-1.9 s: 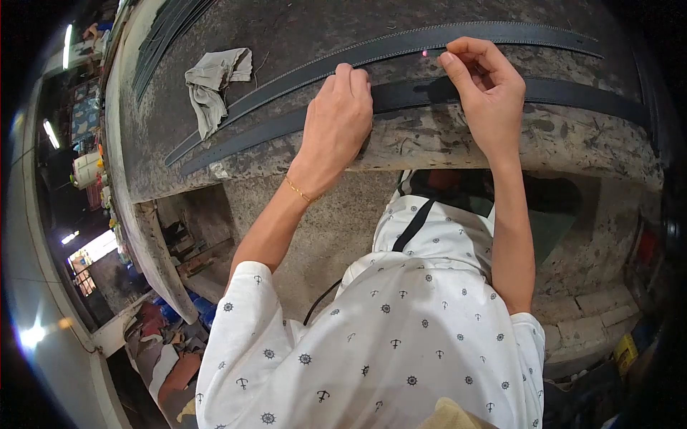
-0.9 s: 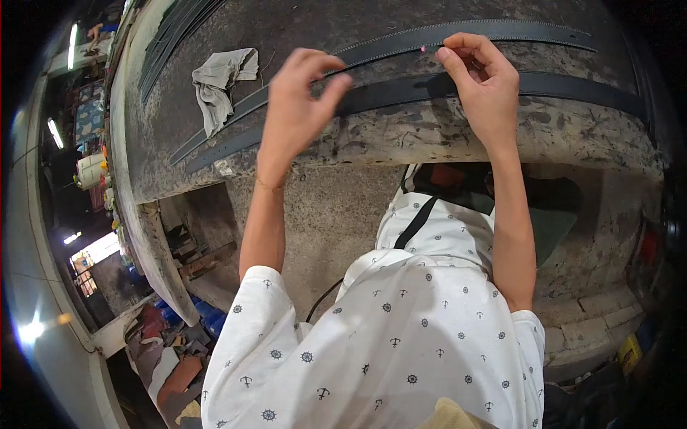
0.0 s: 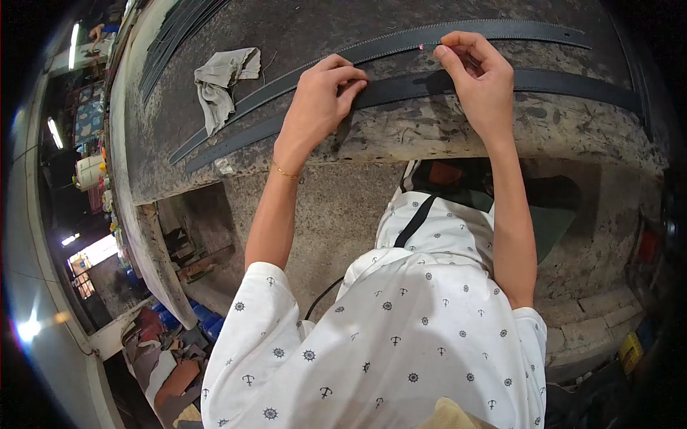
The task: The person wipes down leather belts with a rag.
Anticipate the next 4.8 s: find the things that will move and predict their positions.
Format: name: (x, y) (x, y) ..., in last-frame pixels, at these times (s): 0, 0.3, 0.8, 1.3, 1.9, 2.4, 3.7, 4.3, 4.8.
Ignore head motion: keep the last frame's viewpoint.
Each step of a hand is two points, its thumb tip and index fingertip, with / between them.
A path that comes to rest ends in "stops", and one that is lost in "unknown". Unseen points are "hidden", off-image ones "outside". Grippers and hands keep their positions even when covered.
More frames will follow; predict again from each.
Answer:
grey cloth rag: (221, 82) (221, 82) (221, 82) (221, 82) (221, 82) (221, 82) (221, 82) (216, 40) (316, 49)
small stick with glowing tip: (429, 46) (428, 46) (429, 46) (429, 46) (423, 43) (372, 70) (371, 76) (367, 80) (507, 26)
left hand: (363, 84)/(362, 75) (329, 71)/(316, 76) (353, 89)/(346, 72) (294, 67)/(291, 65) (362, 85)/(358, 79) (360, 91)/(357, 84) (268, 76)/(271, 85) (214, 41)/(198, 39) (339, 105)/(339, 75)
right hand: (440, 49)/(441, 40) (439, 49)/(440, 40) (439, 49)/(440, 40) (439, 49)/(439, 42) (432, 44)/(434, 38) (382, 69)/(381, 61) (382, 75)/(379, 68) (377, 79)/(375, 71) (515, 30)/(515, 21)

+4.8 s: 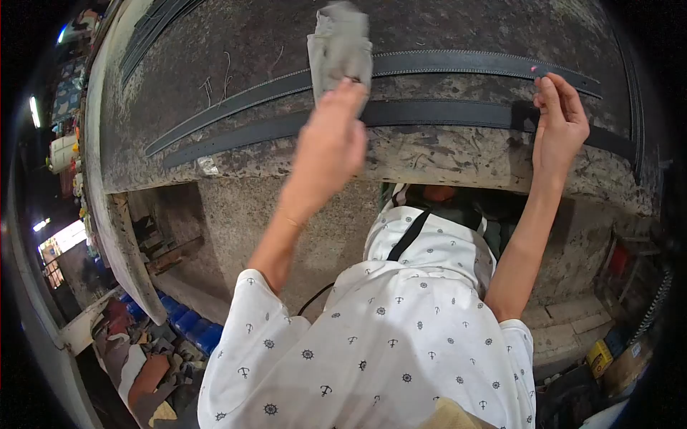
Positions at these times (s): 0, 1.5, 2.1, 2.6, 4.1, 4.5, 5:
grey cloth rag: (340, 54) (489, 85) (477, 82) (479, 81) (623, 178) (609, 152) (609, 152)
black leather belt: (381, 113) (381, 113) (381, 113) (381, 113) (381, 113) (381, 113) (335, 126)
small stick with glowing tip: (539, 72) (611, 196) (608, 200) (623, 213) (604, 274) (625, 222) (612, 147)
left hand: (355, 121)/(361, 88) (473, 127)/(477, 96) (470, 125)/(472, 81) (477, 125)/(477, 80) (603, 208)/(614, 204) (495, 182)/(508, 125) (345, 160)/(327, 118)
right hand: (547, 78)/(547, 69) (607, 204)/(612, 201) (606, 208)/(609, 206) (626, 220)/(623, 223) (602, 278)/(605, 269) (624, 228)/(625, 217) (615, 156)/(613, 145)

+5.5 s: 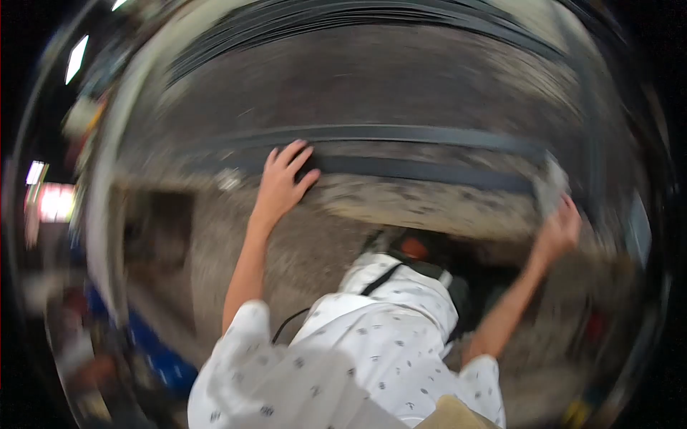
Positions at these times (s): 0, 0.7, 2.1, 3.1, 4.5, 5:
grey cloth rag: (551, 187) (551, 187) (551, 187) (551, 187) (551, 187) (558, 220)
black leather belt: (295, 163) (312, 148) (370, 153) (375, 157) (382, 159) (372, 156)
small stick with glowing tip: (565, 196) (591, 196) (497, 175) hidden (493, 177) (608, 251)
left hand: (315, 173)/(309, 150) (415, 170)/(416, 151) (469, 170)/(474, 163) (466, 170)/(471, 160) (469, 170)/(472, 161) (551, 229)/(559, 223)
right hand: (563, 205)/(564, 195) (599, 207)/(600, 198) (506, 176)/(504, 173) (502, 177)/(503, 172) (502, 178)/(502, 174) (604, 262)/(605, 251)

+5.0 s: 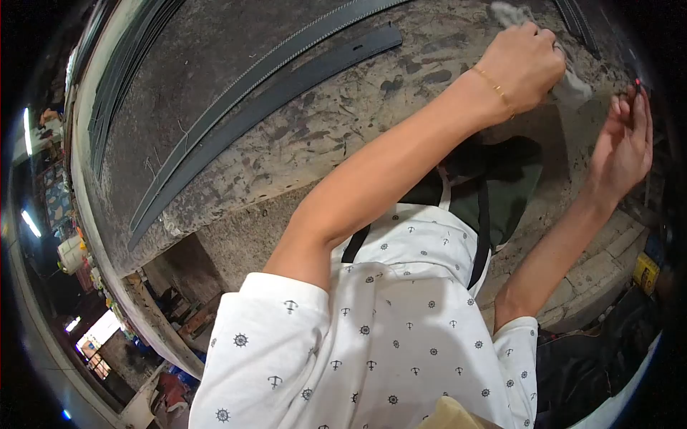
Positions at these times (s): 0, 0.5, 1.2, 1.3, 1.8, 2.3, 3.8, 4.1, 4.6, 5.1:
grey cloth rag: (545, 56) (401, 38) (372, 36) (345, 25) (310, 20) (339, 27) (287, 46) (286, 43) (287, 42) (333, 32)
small stick with glowing tip: (638, 86) (575, 57) (553, 94) (538, 89) (558, 93) (519, 33) (410, 11) (399, 17) (395, 19) (429, 8)
left hand: (544, 73)/(550, 60) (395, 62)/(404, 34) (364, 52)/(351, 49) (338, 37)/(326, 45) (302, 30)/(292, 20) (351, 37)/(338, 31) (384, 23)/(381, 13) (383, 22)/(380, 13) (385, 21)/(381, 13) (326, 33)/(309, 12)
right hand: (639, 105)/(634, 87) (581, 67)/(578, 54) (554, 104)/(558, 99) (542, 100)/(542, 94) (563, 96)/(564, 95) (531, 43)/(524, 29) (421, 15)/(420, 7) (411, 21)/(410, 11) (407, 22)/(404, 11) (432, 14)/(431, 3)

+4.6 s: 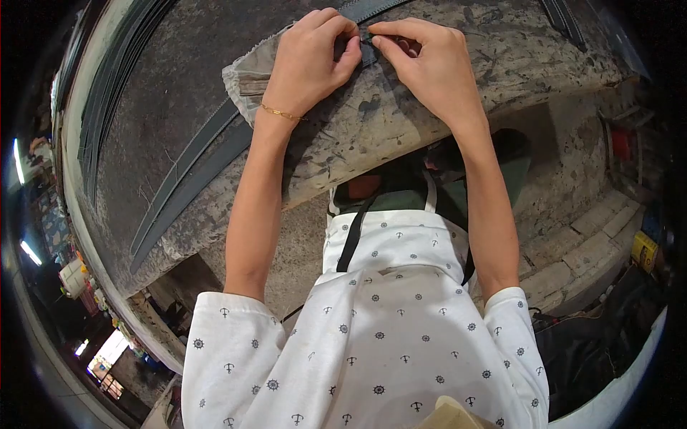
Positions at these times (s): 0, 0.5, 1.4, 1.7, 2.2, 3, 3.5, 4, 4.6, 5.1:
grey cloth rag: (260, 71) (303, 60) (284, 100) (263, 108) (270, 105) (271, 106) (283, 96) (342, 58) (289, 68) (289, 69)
small stick with glowing tip: (366, 35) (401, 19) (505, 26) (378, 28) (386, 31) (384, 27) (400, 11) outside (412, 0) (388, 14)
left hand: (357, 37)/(352, 29) (296, 61)/(277, 42) (315, 107)/(298, 88) (287, 113)/(270, 107) (289, 113)/(272, 107) (289, 111)/(271, 105) (296, 104)/(285, 89) (363, 73)/(356, 55) (342, 71)/(364, 39) (342, 76)/(356, 45)
right hand: (379, 38)/(376, 26) (404, 26)/(403, 14) (516, 32)/(516, 20) (385, 26)/(380, 18) (397, 29)/(392, 19) (393, 28)/(388, 16) (414, 15)/(410, 3) (435, 9)/outside (429, 9)/outside (399, 16)/(396, 9)

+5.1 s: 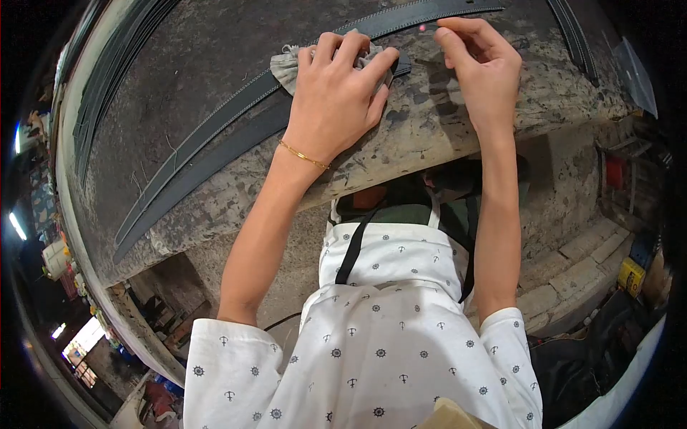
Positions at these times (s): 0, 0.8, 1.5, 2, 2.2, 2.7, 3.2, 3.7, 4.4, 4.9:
grey cloth rag: (320, 64) (326, 73) (326, 72) (327, 72) (327, 71) (326, 71) (326, 71) (327, 70) (332, 60) (274, 81)
small stick with glowing tip: (429, 27) (408, 43) (408, 41) (404, 46) (408, 42) (407, 41) (404, 44) (404, 44) (434, 23) (442, 18)
left hand: (374, 82)/(394, 52) (353, 98)/(369, 69) unknown
right hand: (441, 32)/(438, 23) (418, 44)/(414, 32) (420, 43)/(416, 31) (415, 46)/(411, 34) (420, 43)/(416, 32) (418, 43)/(414, 33) (415, 45)/(411, 35) (417, 43)/(412, 33) (448, 30)/(445, 20) (455, 24)/(453, 19)

